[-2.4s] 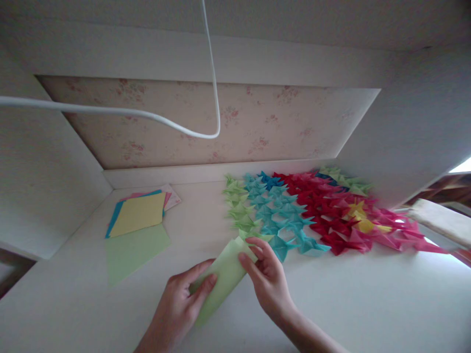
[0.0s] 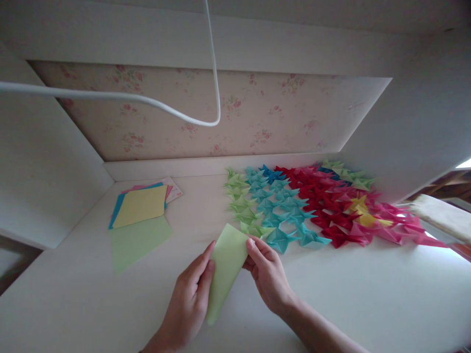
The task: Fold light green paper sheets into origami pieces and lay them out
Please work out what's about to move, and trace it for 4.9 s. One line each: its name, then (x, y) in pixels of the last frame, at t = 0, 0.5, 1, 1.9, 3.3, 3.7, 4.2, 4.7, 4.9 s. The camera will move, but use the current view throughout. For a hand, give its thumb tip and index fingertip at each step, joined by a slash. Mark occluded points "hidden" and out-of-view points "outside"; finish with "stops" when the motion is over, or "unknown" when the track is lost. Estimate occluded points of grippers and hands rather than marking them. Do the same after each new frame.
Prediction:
light green paper sheet: (227, 267) (225, 266) (223, 266) (221, 262) (229, 253) (224, 249) (221, 256) (229, 249) (226, 254)
left hand: (212, 262)/(216, 243) (211, 264)/(215, 244) (209, 263)/(212, 241) (205, 259)/(206, 240) (210, 263)/(213, 244) (204, 261)/(207, 242) (205, 257)/(209, 249) (213, 271)/(214, 259) (218, 271)/(223, 268)
right hand: (247, 240)/(235, 245) (239, 247)/(234, 264) (230, 257)/(222, 269) (219, 273)/(215, 291) (230, 260)/(224, 278) (219, 280)/(215, 289) (239, 264)/(229, 247) (240, 266)/(236, 274) (240, 265)/(235, 277)

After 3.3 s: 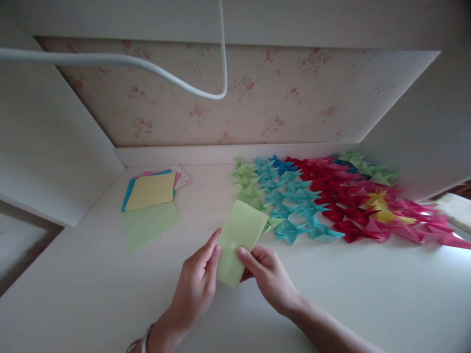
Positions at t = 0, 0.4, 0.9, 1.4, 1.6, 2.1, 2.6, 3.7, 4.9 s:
left hand: (219, 248)/(222, 231) (213, 246)/(216, 229) (214, 242)/(217, 236) (222, 256)/(223, 245) (228, 257)/(232, 254) (230, 255)/(227, 268) (229, 251)/(215, 242) (241, 257)/(240, 261) (234, 250)/(229, 267)
right hand: (239, 247)/(233, 264) (228, 265)/(223, 273) (247, 251)/(237, 234) (250, 254)/(245, 261) (250, 253)/(244, 264) (251, 246)/(251, 248) (249, 245)/(242, 240) (253, 241)/(250, 254) (260, 227)/(254, 228)

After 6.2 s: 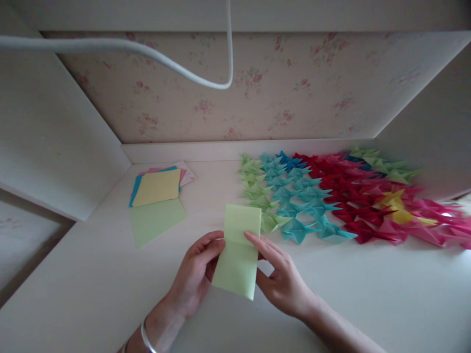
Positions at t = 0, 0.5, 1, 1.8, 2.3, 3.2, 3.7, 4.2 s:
light green paper sheet: (238, 250) (229, 234) (230, 230) (230, 232) (237, 230) (236, 232) (236, 232) (234, 243)
left hand: (226, 239)/(226, 235) (234, 245)/(245, 255) (226, 239)/(227, 254) (233, 244)/(234, 252) (235, 253)/(218, 248) (235, 253)/(221, 234) (234, 246)/(236, 260) (240, 253)/(244, 268)
right hand: (254, 264)/(243, 233) (242, 276)/(234, 241) (256, 258)/(244, 255) (256, 247)/(253, 252) (259, 239)/(256, 245) (257, 242)/(253, 243) (260, 240)/(256, 240) (255, 242)/(253, 245)

